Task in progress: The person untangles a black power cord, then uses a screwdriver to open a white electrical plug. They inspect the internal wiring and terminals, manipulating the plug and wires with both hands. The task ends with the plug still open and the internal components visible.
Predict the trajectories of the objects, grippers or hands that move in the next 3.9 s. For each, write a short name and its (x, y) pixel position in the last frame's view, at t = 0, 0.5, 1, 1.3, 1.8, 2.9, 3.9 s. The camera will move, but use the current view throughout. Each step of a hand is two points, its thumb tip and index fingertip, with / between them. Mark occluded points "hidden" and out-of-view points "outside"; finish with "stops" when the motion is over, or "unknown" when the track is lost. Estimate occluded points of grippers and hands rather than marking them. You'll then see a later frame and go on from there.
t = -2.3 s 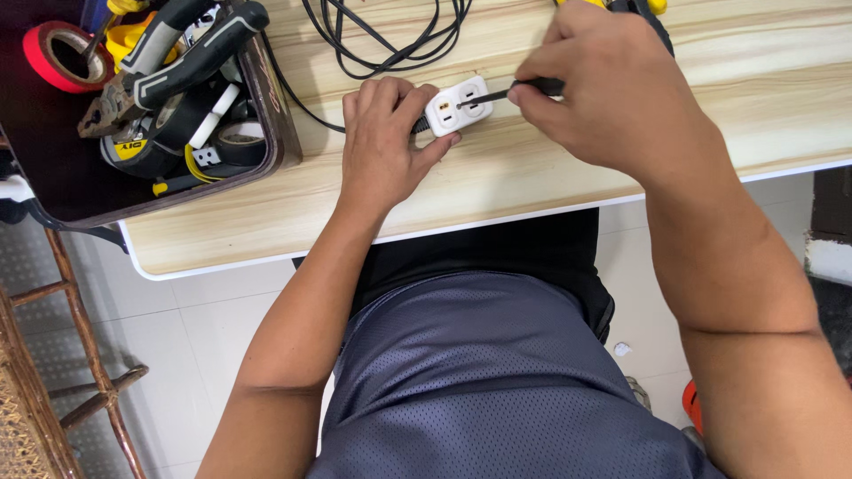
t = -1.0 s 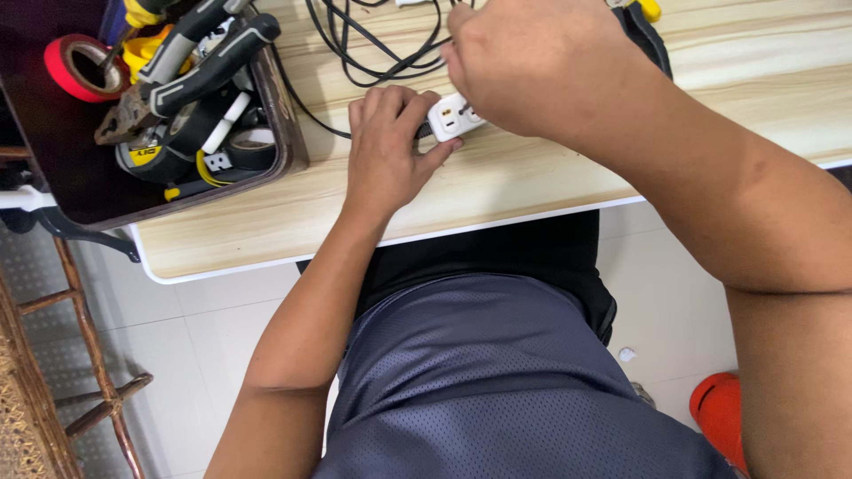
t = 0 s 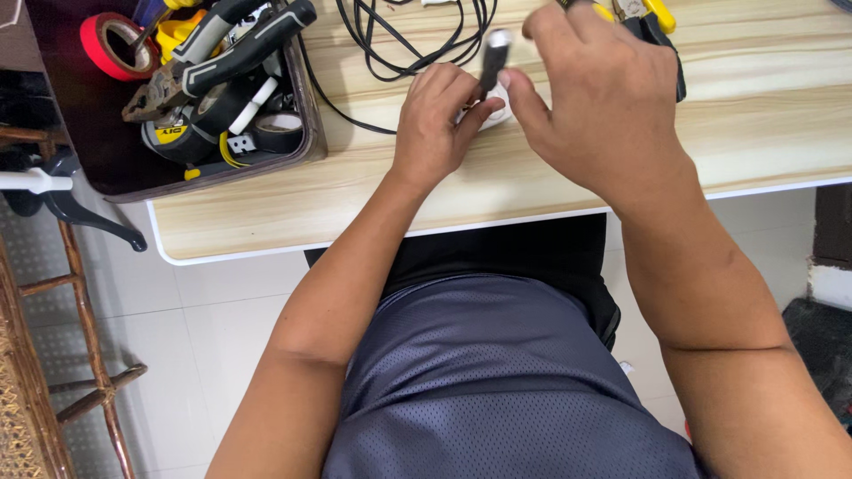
black screwdriver: (493, 64) (507, 70) (510, 58) (515, 50) (508, 57) (516, 74) (600, 25)
left hand: (497, 103)/(478, 98) (487, 101)/(486, 88) (490, 100)/(482, 86) (490, 102)/(484, 89) (490, 108)/(480, 94) (458, 106)/(487, 81) (444, 97)/(460, 67)
right hand: (502, 82)/(530, 48) (530, 67)/(506, 38) (503, 72)/(502, 36) (510, 61)/(510, 23) (498, 74)/(498, 35) (514, 80)/(513, 48) (566, 51)/(575, 10)

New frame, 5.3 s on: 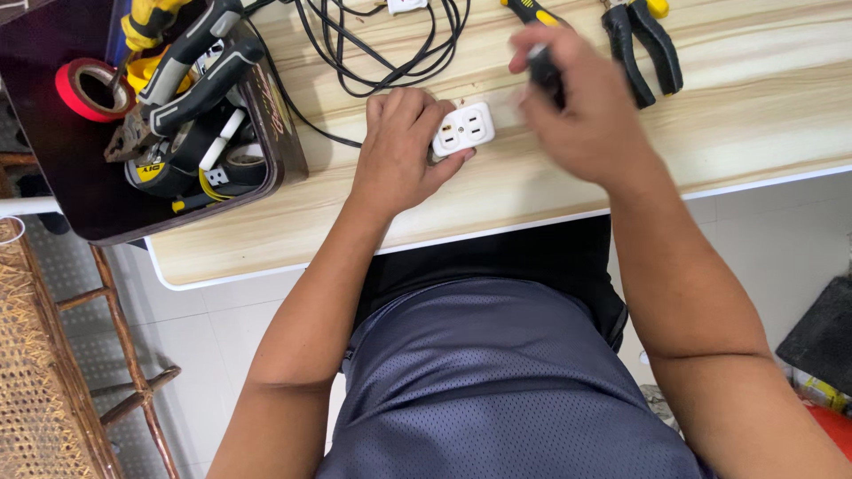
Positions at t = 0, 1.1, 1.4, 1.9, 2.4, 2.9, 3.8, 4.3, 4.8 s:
black screwdriver: (546, 76) hidden hidden hidden hidden hidden (523, 143) (479, 102) (467, 85)
white socket cover: (463, 129) (459, 129) (458, 129) (468, 132) (469, 129) (467, 130) (467, 132) (446, 92) (449, 98)
left hand: (471, 157)/(452, 109) (468, 158)/(449, 111) (465, 157)/(455, 100) (461, 123)/(459, 118) (467, 121)/(468, 100) (465, 121)/(464, 103) (474, 166)/(456, 101) (443, 109)/(437, 75) (444, 110)/(442, 99)
right hand: (517, 99)/(523, 43) (458, 95)/(464, 57) (476, 100)/(452, 73) (473, 109)/(442, 90) (463, 95)/(447, 39) (462, 100)/(445, 45) (532, 86)/(532, 27) (487, 84)/(495, 43) (459, 104)/(458, 78)

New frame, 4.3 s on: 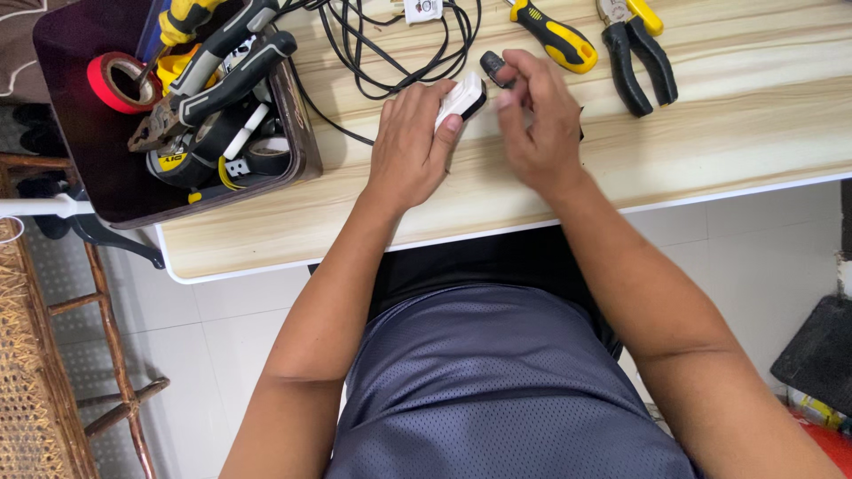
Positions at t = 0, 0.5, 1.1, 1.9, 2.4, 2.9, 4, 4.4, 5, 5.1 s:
white socket cover: (459, 100) (461, 105) (458, 100) (440, 93) (465, 102) (487, 89) (445, 134) (453, 100) (437, 97) (436, 97)
black socket base with cord: (471, 109) (464, 114) (457, 118) (452, 106) (466, 123) (486, 109) (453, 129) (466, 99) (451, 100) (450, 100)
left hand: (457, 114)/(450, 85) (457, 115)/(454, 107) (429, 94)/(448, 99) (427, 134)/(427, 96) (442, 143)/(431, 92) (491, 157)/(465, 125) (437, 118)/(433, 104) (462, 102)/(442, 81) (444, 102)/(444, 101) (445, 101)/(444, 102)
right hand: (496, 94)/(504, 57) (469, 112)/(468, 90) (476, 89)/(463, 97) (469, 62)/(474, 104) (489, 103)/(481, 67) (529, 73)/(470, 64) (456, 114)/(438, 95) (473, 108)/(456, 70) (462, 110)/(446, 85) (463, 109)/(447, 86)

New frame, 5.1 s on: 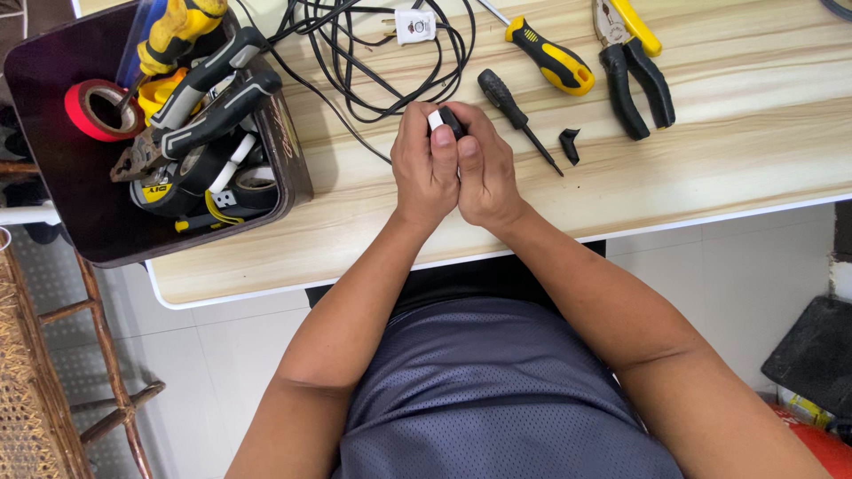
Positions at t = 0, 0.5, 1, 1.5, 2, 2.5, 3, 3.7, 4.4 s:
white socket cover: (437, 124) (439, 125) (442, 126) (408, 113) (420, 131) (412, 140) stops
black socket base with cord: (451, 124) (461, 115) (474, 121) (490, 112) (491, 109) (495, 111) (461, 164) (450, 190) (450, 193)
left hand: (446, 128)/(444, 121) (463, 118)/(441, 120) (409, 89)/(441, 99) (372, 81)/(397, 64) (412, 109)/(393, 89) (410, 142)/(403, 129) (422, 212)/(404, 197) (397, 226)/(382, 206) (408, 233)/(387, 214)
right hand: (466, 138)/(448, 108) (476, 131)/(459, 104) (506, 109)/(465, 86) (528, 92)/(489, 55) (530, 92)/(496, 63) (543, 101)/(516, 59) (504, 168)/(512, 113) (482, 204)/(491, 121) (485, 204)/(486, 124)

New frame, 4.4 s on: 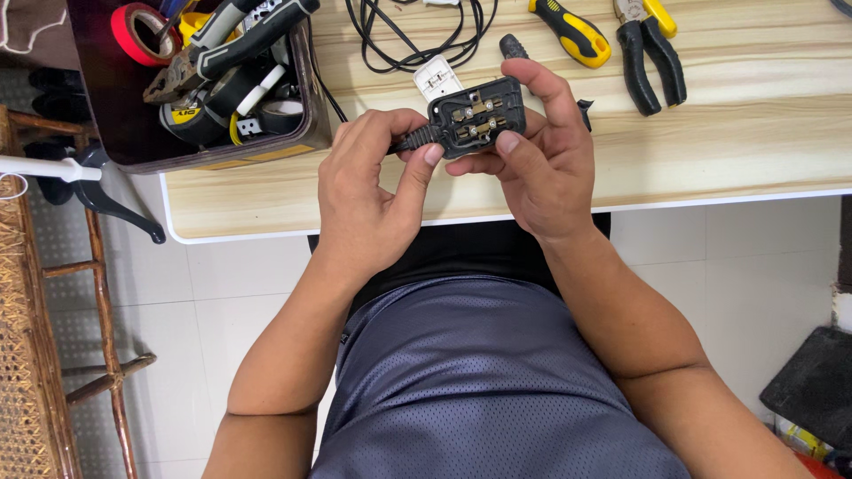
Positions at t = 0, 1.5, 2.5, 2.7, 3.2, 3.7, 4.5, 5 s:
black socket base with cord: (477, 117) (478, 131) (490, 118) (497, 111) (490, 112) (490, 112) (480, 111) (481, 111)
left hand: (437, 148)/(420, 128) (459, 149)/(436, 141) (435, 146)/(439, 115) (431, 147)/(431, 118) (449, 152)/(433, 137) (446, 147)/(434, 136) (435, 125)/(449, 110) (425, 135)/(447, 109)
right hand: (506, 133)/(512, 61) (504, 134)/(495, 78) (521, 124)/(518, 61) (526, 116)/(529, 52) (477, 153)/(520, 64) (477, 148)/(517, 66) (473, 146)/(510, 49) (476, 147)/(507, 50)

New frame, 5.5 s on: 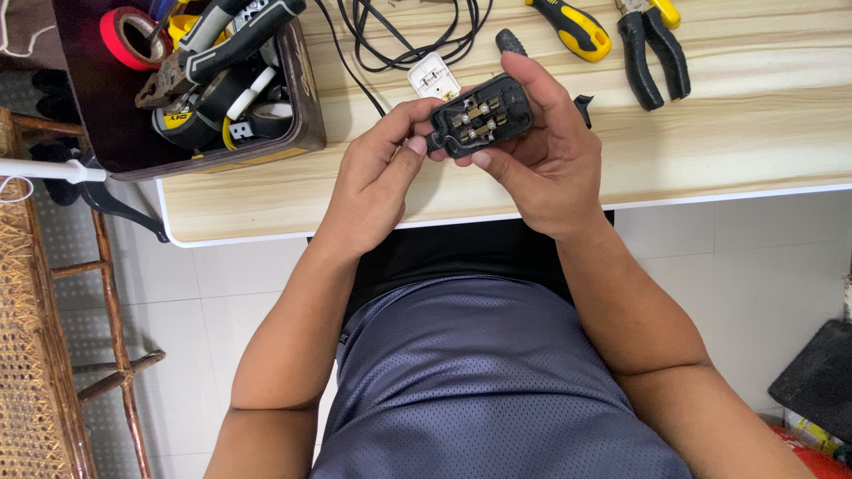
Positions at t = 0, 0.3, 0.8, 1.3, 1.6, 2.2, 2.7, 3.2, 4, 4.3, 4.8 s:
black socket base with cord: (482, 116) (485, 110) (484, 108) (483, 110) (477, 116) (476, 102) (484, 84) (503, 109) (470, 105) (471, 105) (463, 111)
left hand: (422, 142)/(443, 107) (424, 144)/(444, 109) (427, 133)/(447, 106) (466, 112)/(459, 113) (464, 104)/(465, 114) (443, 120)/(469, 87) (460, 123)/(468, 49) (480, 160)/(480, 86) (505, 171)/(459, 151) (471, 165)/(455, 166) (467, 146)/(445, 172)
right hand: (473, 152)/(510, 64) (477, 147)/(509, 49) (477, 146)/(505, 44) (473, 145)/(507, 68) (470, 146)/(493, 73) (476, 135)/(490, 55) (483, 121)/(516, 32) (512, 152)/(522, 45) (515, 118)/(489, 106) (515, 111)/(493, 109) (502, 120)/(487, 117)

